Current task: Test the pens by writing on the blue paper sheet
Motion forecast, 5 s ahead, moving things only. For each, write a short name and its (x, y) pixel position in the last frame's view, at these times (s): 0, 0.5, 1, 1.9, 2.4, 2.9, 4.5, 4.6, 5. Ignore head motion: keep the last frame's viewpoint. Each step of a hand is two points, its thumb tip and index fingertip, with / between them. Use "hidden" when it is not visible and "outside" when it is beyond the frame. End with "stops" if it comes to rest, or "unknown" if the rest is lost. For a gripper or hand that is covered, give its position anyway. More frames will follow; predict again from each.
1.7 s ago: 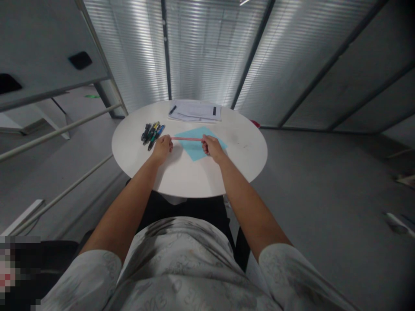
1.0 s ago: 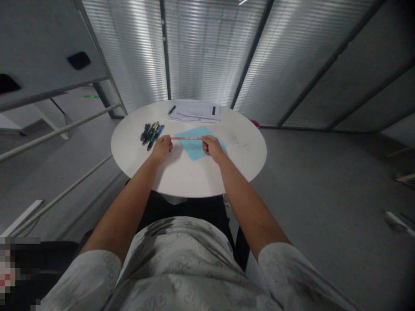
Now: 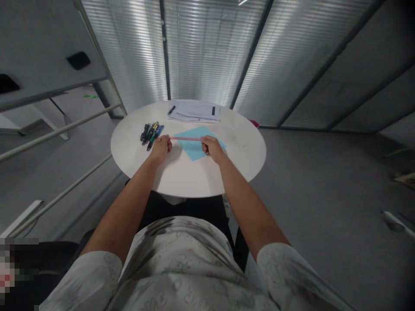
pink pen barrel: (187, 139) (188, 139) (187, 138) (189, 137) (191, 138) (193, 137) (205, 135) (204, 137) (199, 142)
left hand: (169, 137)/(167, 144) (169, 137)/(167, 144) (169, 137)/(167, 143) (168, 137)/(170, 138) (172, 139)/(172, 138) (173, 139)/(174, 139) (170, 137)/(170, 138) (171, 138)/(171, 139) (174, 140)/(175, 141)
right hand: (200, 136)/(204, 144) (200, 133)/(204, 143) (199, 136)/(202, 143) (203, 133)/(203, 137) (203, 133)/(203, 137) (206, 132)/(205, 135) (215, 131)/(214, 131) unknown

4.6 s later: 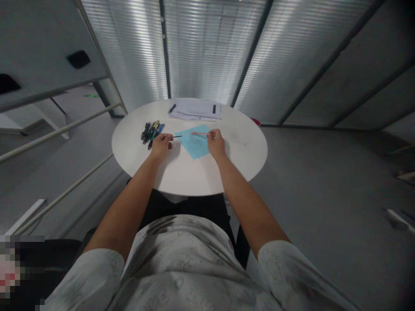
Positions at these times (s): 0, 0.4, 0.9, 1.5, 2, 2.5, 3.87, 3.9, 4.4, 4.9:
pink pen barrel: (205, 135) (200, 140) (197, 141) (197, 141) (197, 141) (193, 139) stops
thin black ink refill: (178, 136) (181, 139) (183, 142) (189, 135) (185, 143) stops
left hand: (172, 137)/(172, 137) (174, 139)/(175, 139) (176, 139)/(177, 141) (171, 137)/(172, 137) (180, 143)/(180, 143) (184, 146)/(184, 147) (183, 149)/(185, 149) stops

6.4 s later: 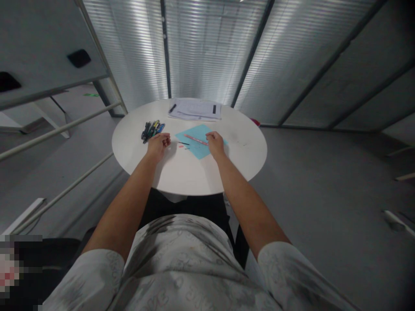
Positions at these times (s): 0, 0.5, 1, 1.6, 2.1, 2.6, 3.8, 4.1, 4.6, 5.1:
pink pen barrel: (197, 141) (197, 141) (197, 141) (197, 141) (197, 141) (195, 140) (188, 146) (188, 146) (192, 142) (205, 130)
thin black ink refill: (184, 143) (183, 143) (182, 144) (187, 132) (172, 136) (171, 135) (169, 134) (169, 134) (166, 135) (160, 137)
pink pen tip cone: (181, 148) hidden hidden hidden hidden (178, 149) (173, 223) stops
left hand: (168, 137)/(168, 135) (173, 140)/(174, 139) (174, 141)/(176, 141) (176, 141)/(178, 141) (180, 138)/(180, 141) (178, 137)/(178, 140) (175, 136)/(177, 138) (175, 136)/(177, 138) (171, 134)/(172, 137) (161, 126)/(164, 132)

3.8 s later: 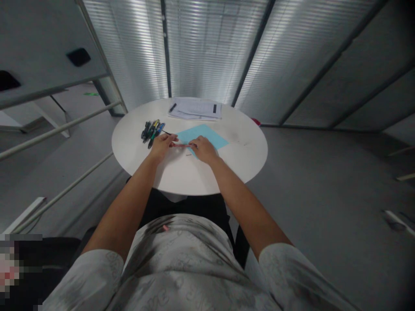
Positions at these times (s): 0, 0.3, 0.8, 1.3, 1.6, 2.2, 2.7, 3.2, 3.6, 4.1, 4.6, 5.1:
pink pen barrel: (188, 146) (188, 146) (192, 142) (205, 130) (203, 134) (208, 133) (218, 129) (216, 129) (212, 132) (208, 133) (199, 137) (190, 142)
thin black ink refill: (169, 134) (169, 134) (166, 135) (160, 136) (160, 136) (155, 135) (144, 132) (153, 134) (156, 136) (157, 136) (165, 133) (171, 133)
left hand: (175, 136)/(177, 138) (175, 136)/(177, 138) (171, 133)/(172, 136) (161, 126)/(164, 132) (161, 126)/(164, 133) (157, 127)/(159, 133) (142, 126)/(148, 132) (156, 129)/(158, 132) (158, 126)/(161, 131) (160, 128)/(161, 133) (168, 130)/(171, 133) (175, 130)/(177, 133)
right hand: (191, 145)/(189, 145) (190, 146)/(189, 146) (194, 142)/(191, 142) (205, 132)/(203, 131) (202, 136)/(204, 134) (205, 129)/(209, 129) (219, 121)/(214, 121) (219, 123)/(211, 128) (213, 124)/(207, 130) (209, 125)/(205, 135) (199, 133)/(197, 138) (189, 142)/(183, 136)

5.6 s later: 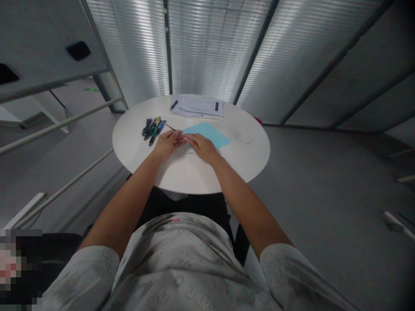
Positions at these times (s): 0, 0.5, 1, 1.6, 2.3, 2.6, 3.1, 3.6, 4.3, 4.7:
pink pen barrel: (191, 140) (193, 139) (196, 137) (201, 136) (194, 139) (193, 140) (190, 142) (186, 139) (195, 142) (194, 142)
thin black ink refill: (173, 129) (173, 129) (186, 128) hidden hidden hidden hidden hidden (188, 140) (188, 141)
small pen spring: (190, 153) (190, 153) (190, 153) (190, 151) (185, 137) (185, 138) hidden hidden hidden hidden
left hand: (180, 130)/(181, 133) (179, 128)/(179, 132) (191, 137)/(191, 138) (191, 153)/(191, 154) (184, 138)/(184, 139) (184, 137)/(184, 139) (186, 141)/(185, 144) (187, 137)/(183, 137) (178, 218)/(182, 219) (180, 224)/(182, 225)
right hand: (188, 141)/(182, 136) (190, 139)/(185, 137) (193, 134)/(192, 136) (197, 133)/(196, 135) (191, 140)/(185, 138) (190, 140)/(185, 139) (189, 144)/(185, 143) (189, 143)/(190, 143) stops

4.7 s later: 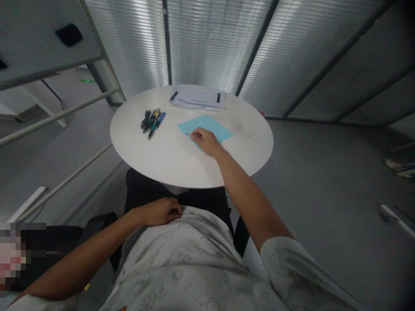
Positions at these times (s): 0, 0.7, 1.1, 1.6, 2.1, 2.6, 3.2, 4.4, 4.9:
pink pen tip cone: (178, 212) (184, 126) (181, 132) (185, 136) (185, 130) (187, 131) stops
left hand: (180, 217)/(183, 218) (188, 124)/(185, 124) (186, 126)/(183, 130) (187, 130)/(185, 131) (187, 129)/(188, 130) (186, 130)/(189, 130) (187, 131)/(190, 132) (191, 131)/(185, 135) (189, 131)/(185, 135)
right hand: (191, 136)/(191, 137) (194, 131)/(187, 128) (194, 130)/(189, 129) (193, 130)/(189, 129) (192, 132)/(187, 130) (191, 134)/(185, 131) (191, 135)/(186, 132) (192, 136)/(192, 135) (193, 136)/(193, 135)

